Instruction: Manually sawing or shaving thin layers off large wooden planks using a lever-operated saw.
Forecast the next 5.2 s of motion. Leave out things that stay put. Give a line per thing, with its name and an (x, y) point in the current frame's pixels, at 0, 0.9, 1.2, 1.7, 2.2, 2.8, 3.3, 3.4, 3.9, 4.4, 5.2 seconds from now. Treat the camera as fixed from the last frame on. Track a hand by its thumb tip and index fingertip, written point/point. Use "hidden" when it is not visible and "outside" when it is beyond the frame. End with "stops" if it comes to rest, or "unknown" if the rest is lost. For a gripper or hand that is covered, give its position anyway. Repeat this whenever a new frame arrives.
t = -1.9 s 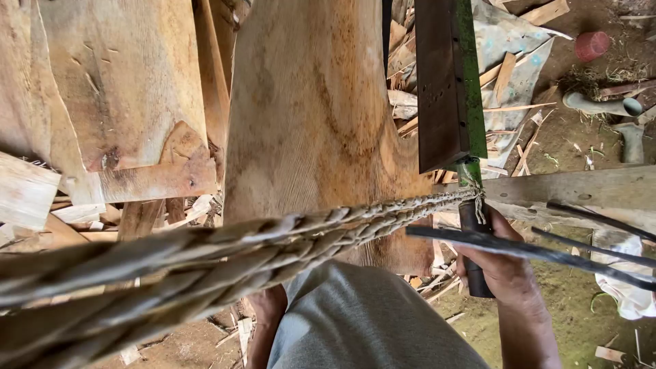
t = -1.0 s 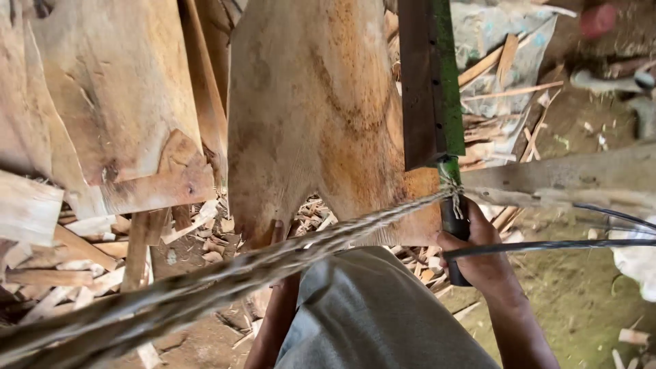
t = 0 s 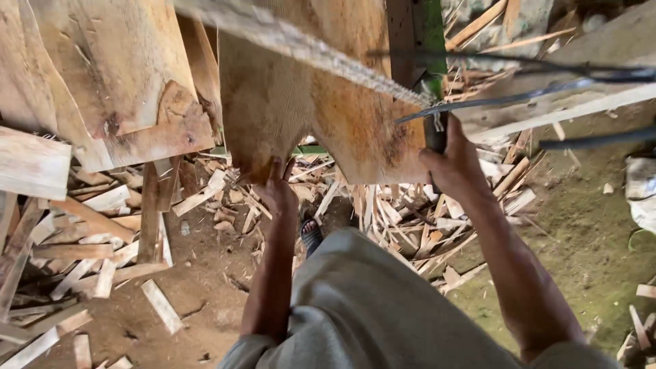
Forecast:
wood veneer sheet with orange stain: (308, 67) (301, 66) (302, 61) (298, 47) (293, 29) (300, 1) outside outside outside outside outside
green lever blade with black handle: (418, 36) (410, 44) (405, 33) (408, 32) (403, 25) (401, 22) (404, 7) (402, 12) (399, 12) outside (392, 7)
left hand: (275, 165)/(257, 159) (273, 160)/(253, 156) (275, 153)/(263, 145) (264, 133)/(253, 151) (263, 112)/(249, 113) (267, 99)/(270, 99) (267, 59)/(263, 59) (266, 58)/(263, 56) (272, 43)/(265, 44) (274, 46)/(267, 47) (255, 117)/(256, 121)
right hand: (418, 155)/(436, 119) (410, 157)/(430, 128) (414, 157)/(424, 132) (418, 161)/(427, 132) (409, 153)/(423, 134) (408, 160)/(423, 142) (412, 164)/(428, 142) (406, 167)/(423, 145) (405, 159)/(420, 140) (423, 142)/(437, 123) (406, 156)/(411, 157)

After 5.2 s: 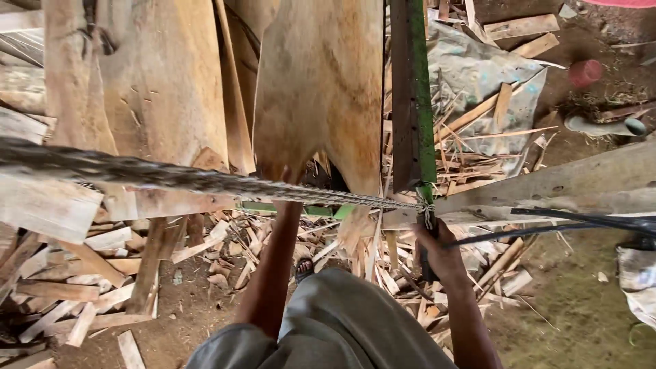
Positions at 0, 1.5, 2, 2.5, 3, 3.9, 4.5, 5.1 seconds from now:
wood veneer sheet with orange stain: (323, 77) (330, 84) (320, 102) (327, 99) (337, 102) (336, 108) (327, 110) (328, 100)
green lever blade with black handle: (413, 103) (424, 105) (424, 105) (425, 101) (439, 108) (425, 103) (408, 100) (406, 89)
left hand: (281, 171)/(280, 172) (278, 212)/(302, 199) (330, 207)/(327, 210) (257, 213)/(259, 209) (275, 187)/(279, 179) (268, 178)/(274, 174) (269, 193)/(283, 183) (246, 187)/(267, 171)
right hand: (415, 227)/(419, 228) (287, 254)/(288, 216) (392, 253)/(396, 238) (425, 230)/(434, 213) (430, 234)/(447, 202) (434, 230)/(445, 198) (412, 223)/(435, 193) (419, 226)/(429, 216)

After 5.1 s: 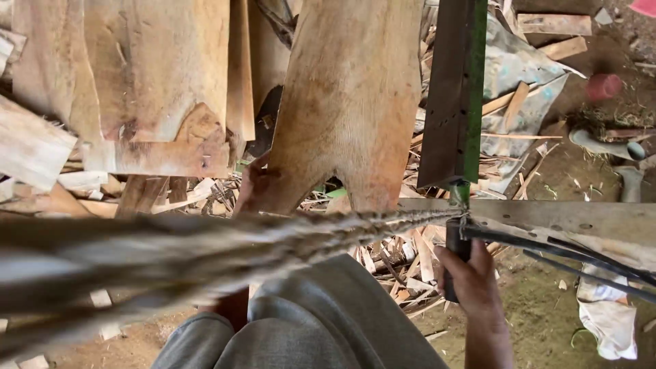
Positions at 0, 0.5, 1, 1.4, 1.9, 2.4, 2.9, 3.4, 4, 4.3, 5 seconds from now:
wood veneer sheet with orange stain: (354, 87) (358, 79) (363, 70) (364, 75) (366, 74) (359, 69) (363, 67) (352, 95) (342, 88) (325, 87) (314, 86)
green lever blade with black handle: (455, 97) (445, 94) (449, 103) (443, 111) (455, 117) (428, 114) (448, 120) (457, 123) stops
left hand: (249, 169)/(273, 153) (293, 151)/(289, 130) (302, 130)/(296, 110) (302, 131)/(300, 110) (307, 123)/(304, 106) (305, 126)/(303, 111) (296, 135)/(296, 118) (278, 150)/(279, 136) (258, 137)/(248, 120) (220, 155)/(199, 127) (329, 162)/(331, 133)
right hand: (437, 248)/(448, 238) (422, 246)/(438, 223) (425, 251)/(442, 231) (412, 253)/(429, 235) (429, 249)/(451, 226) (396, 243)/(409, 237) (420, 254)/(431, 249) (444, 242)/(427, 227) (362, 220)/(365, 215) (325, 225)/(317, 214) (298, 218)/(286, 212)

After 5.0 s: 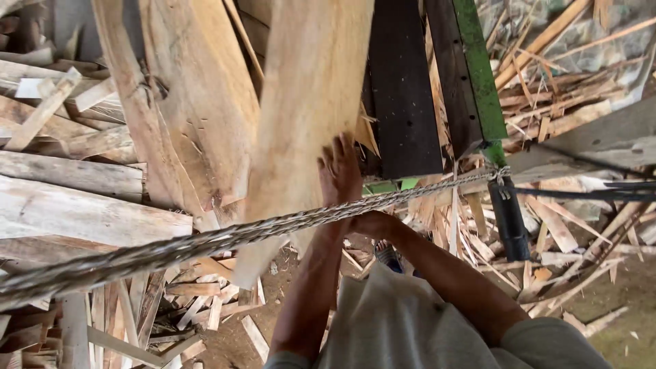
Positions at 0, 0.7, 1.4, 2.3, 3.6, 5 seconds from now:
wood veneer sheet with orange stain: (313, 97) (327, 105) (234, 127) (166, 79) (239, 81) (237, 87)
green lever blade with black handle: (466, 77) (466, 77) (466, 77) (466, 77) (472, 60) (489, 73)
left hand: (349, 159)/(341, 133) (408, 228)/(400, 223) (205, 236)/(198, 218) (94, 126)/(90, 99) (254, 114)/(242, 109) (272, 118)/(274, 116)
right hand: (346, 218)/(335, 216) (357, 160)/(350, 163) (322, 84)/(315, 87) (286, 93)/(277, 89) (489, 205)/(502, 204) (510, 212)/(526, 214)

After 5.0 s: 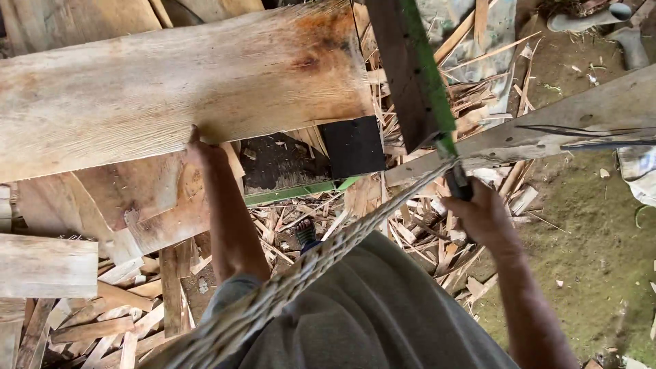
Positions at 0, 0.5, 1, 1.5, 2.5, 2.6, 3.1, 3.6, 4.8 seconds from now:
wood veneer sheet with orange stain: (144, 92) (115, 100) (126, 67) (264, 79) (270, 92) (266, 92) (280, 77) (288, 73) (263, 81)
green lever blade with black handle: (410, 72) (374, 76) (384, 54) (383, 58) (381, 87) (379, 85) (369, 87) (354, 94) outside
left hand: (193, 126)/(196, 123) (191, 125)/(185, 128) (103, 99)/(91, 75) (222, 187)/(199, 177) (228, 202)/(236, 192) (231, 199)/(238, 189) (239, 187)/(239, 181) (257, 186)/(252, 182) (276, 218)/(262, 199)
right hand: (443, 198)/(455, 197) (409, 209)/(419, 201) (419, 210)/(433, 205) (418, 201)/(430, 201) (408, 198)/(414, 197) (413, 204)/(416, 201) (411, 212)/(423, 194) (413, 212)/(422, 203) (376, 207)/(376, 199)

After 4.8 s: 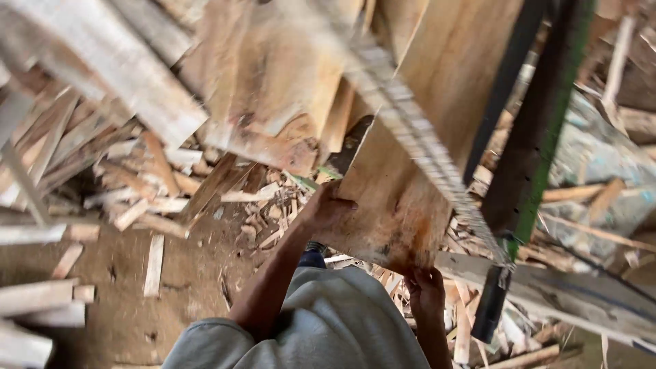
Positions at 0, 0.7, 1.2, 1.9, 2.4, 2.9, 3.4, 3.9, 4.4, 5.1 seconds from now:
wood veneer sheet with orange stain: (436, 113) (150, 42) outside stops
wood veneer sheet with yellowish edge: (292, 67) (292, 67) (292, 67) (279, 57) (286, 36) (299, 48) (325, 34) (393, 100) (410, 106) (403, 141)
left hand: (353, 207)/(354, 186) (102, 117)/(63, 117) (253, 157)/(257, 157) (306, 126)/(307, 127) (305, 137)/(308, 140) (238, 138)/(221, 128) (247, 120)/(226, 103) (244, 118)/(221, 100) (318, 174)/(316, 166) (306, 187)/(309, 184)
right hand: (418, 271)/(423, 266) (268, 102)/(281, 70) (311, 174)/(315, 165) (354, 195)/(359, 189) (338, 123)/(338, 127) (306, 141)/(330, 143) (369, 121)/(375, 114) (431, 201)/(449, 199) (407, 251)/(408, 239) (418, 253)/(425, 242)

